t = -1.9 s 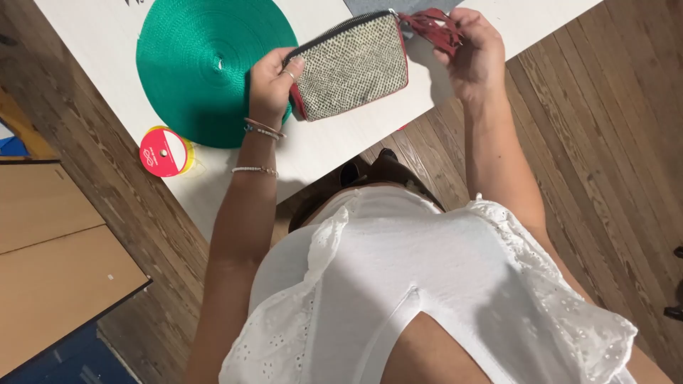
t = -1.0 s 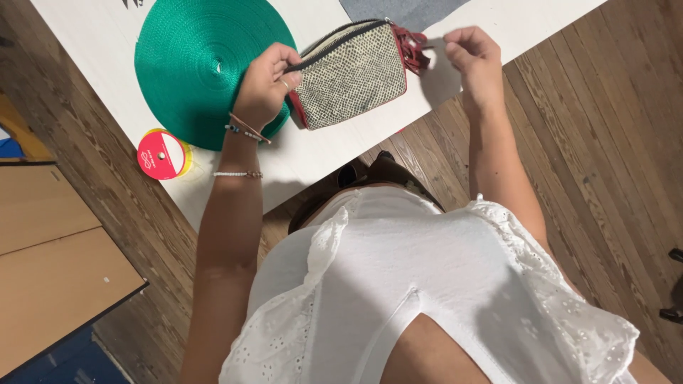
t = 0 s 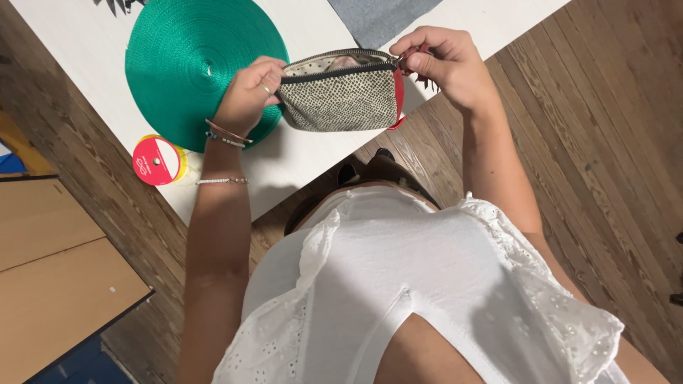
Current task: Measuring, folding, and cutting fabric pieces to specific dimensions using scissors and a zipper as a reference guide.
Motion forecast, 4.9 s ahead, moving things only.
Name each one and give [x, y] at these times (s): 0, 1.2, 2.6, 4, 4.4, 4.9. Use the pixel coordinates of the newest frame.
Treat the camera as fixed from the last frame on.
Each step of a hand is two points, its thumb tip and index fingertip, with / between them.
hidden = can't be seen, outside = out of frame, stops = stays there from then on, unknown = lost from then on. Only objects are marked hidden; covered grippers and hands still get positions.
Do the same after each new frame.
woven pouch with red tassel: [340, 92] [344, 85] [398, 90] [387, 120] [386, 120] [384, 127]
left hand: [278, 74]/[288, 84] [286, 64]/[298, 67] [407, 125]/[402, 120] [391, 74]/[389, 66] [386, 65]/[388, 74] [381, 82]/[389, 81]
right hand: [405, 60]/[396, 51] [419, 40]/[419, 35] [416, 53]/[431, 30] [408, 74]/[418, 49] [391, 87]/[406, 48] [403, 90]/[411, 59]

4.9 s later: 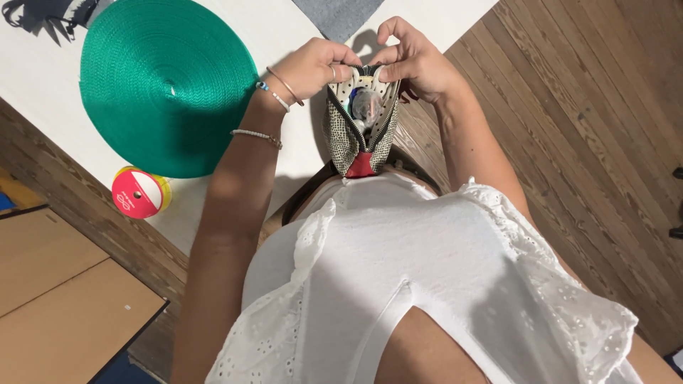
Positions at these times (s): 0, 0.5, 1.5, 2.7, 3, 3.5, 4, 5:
woven pouch with red tassel: [362, 119] [357, 121] [365, 106] [359, 95] [344, 97] [341, 93] [321, 73] [332, 79]
left hand: [351, 72]/[360, 69] [346, 74]/[355, 70] [348, 63]/[357, 60] [359, 77]/[350, 68] [322, 62]/[344, 26] [313, 48]/[316, 42] [268, 40]/[270, 40] [278, 55]/[281, 63]
right hand: [376, 78]/[379, 44] [372, 79]/[374, 44] [375, 65]/[378, 55] [371, 62]/[372, 54] [359, 34]/[358, 34] [356, 33]/[349, 29] [395, 42]/[394, 36] [407, 40]/[405, 34]

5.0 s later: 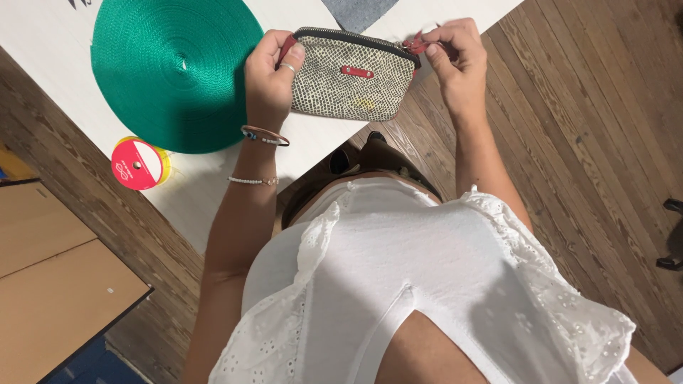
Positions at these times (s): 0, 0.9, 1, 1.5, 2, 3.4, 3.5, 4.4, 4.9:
woven pouch with red tassel: [350, 75] [339, 65] [340, 64] [336, 60] [346, 88] outside stops
navy denim piece with grey reverse: [357, 12] [357, 12] [357, 12] [357, 12] [357, 12] [357, 12] [357, 12] outside outside
yellow zipper: hidden hidden hidden hidden hidden hidden hidden [424, 12] [419, 25]
left hand: [299, 46]/[301, 55] [281, 40]/[286, 49] [280, 39]/[286, 49] [281, 41]/[283, 31] [307, 72]/[309, 56] outside outside outside [367, 6]/outside
right hand: [427, 44]/[425, 38] [395, 63]/[394, 42] [367, 105]/[365, 78] [387, 71]/[392, 50] [377, 77]/[382, 49] outside outside [394, 54]/[389, 36] [408, 51]/[397, 47]

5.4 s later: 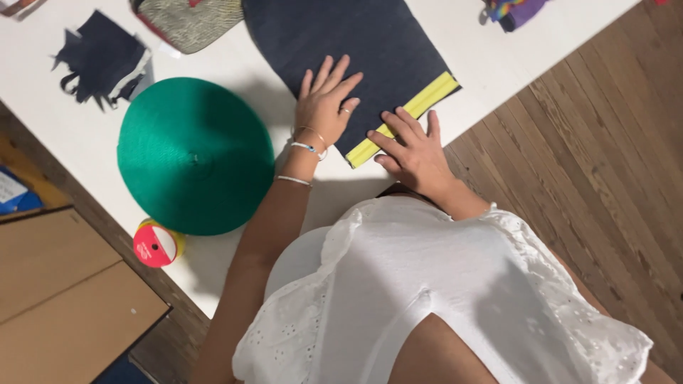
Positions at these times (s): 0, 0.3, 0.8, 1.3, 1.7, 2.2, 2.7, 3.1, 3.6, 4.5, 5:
navy denim piece with grey reverse: [347, 51] [347, 51] [347, 51] [344, 48] [361, 60] [359, 76] [359, 75] [361, 75] [360, 75] [362, 77] [368, 82]
left hand: [353, 99]/[361, 76] [355, 98]/[362, 76] [354, 98]/[361, 76] outside [337, 85]/[334, 88] [343, 138]/[350, 136] [346, 141]/[348, 139] [347, 140]/[349, 139] [348, 141]/[349, 140] [344, 145]/[347, 144] [351, 153]/[354, 154]
right hand: [376, 158]/[372, 134] [377, 155]/[371, 134] [377, 158]/[371, 134] [377, 160]/[369, 134] [377, 159]/[373, 131] [382, 138]/[386, 108] [382, 140]/[387, 111] [382, 141]/[387, 112] [382, 141]/[388, 113] [399, 119]/[405, 90] [414, 120]/[421, 93]

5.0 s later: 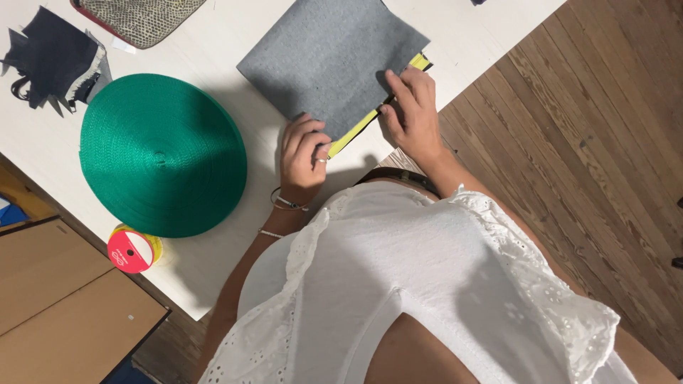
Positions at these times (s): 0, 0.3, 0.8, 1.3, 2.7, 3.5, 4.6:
left hand: [322, 142]/[327, 143] [332, 147]/[330, 145] [334, 151]/[333, 149] [325, 153]/[331, 151] [350, 54]/[324, 6] stops
right hand: [385, 103]/[390, 73] [386, 104]/[386, 83] [385, 102]/[391, 87] [386, 100]/[395, 92] [385, 111]/[396, 107] [374, 126]/[367, 111] [375, 124]/[373, 118]

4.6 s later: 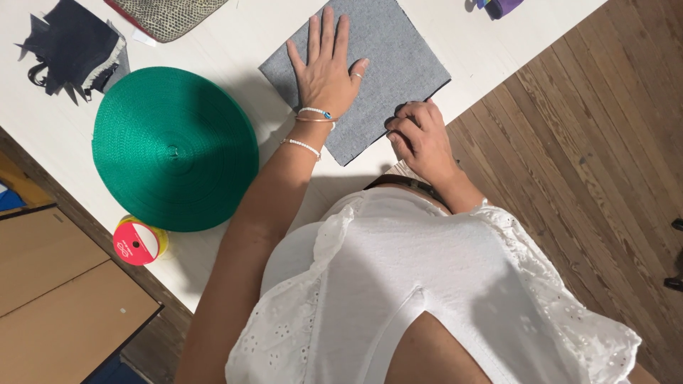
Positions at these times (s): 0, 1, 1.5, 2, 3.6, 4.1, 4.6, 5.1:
yellow zipper: [396, 116] [396, 116] [396, 116] [396, 116] [396, 116] [396, 116] [318, 101] [189, 131]
left hand: [365, 59]/[345, 16] [365, 59]/[343, 16] [365, 59]/[345, 17] [382, 126]/[379, 108] [333, 86]/[326, 89] [369, 99]/[370, 78] [297, 124]/[293, 113] [234, 64]/[222, 43]
right hand: [391, 132]/[389, 126] [391, 132]/[389, 126] [394, 128]/[388, 119] [391, 133]/[389, 122] [395, 146]/[389, 120] [395, 144]/[397, 121] [403, 127]/[396, 118] [378, 162]/[374, 131]

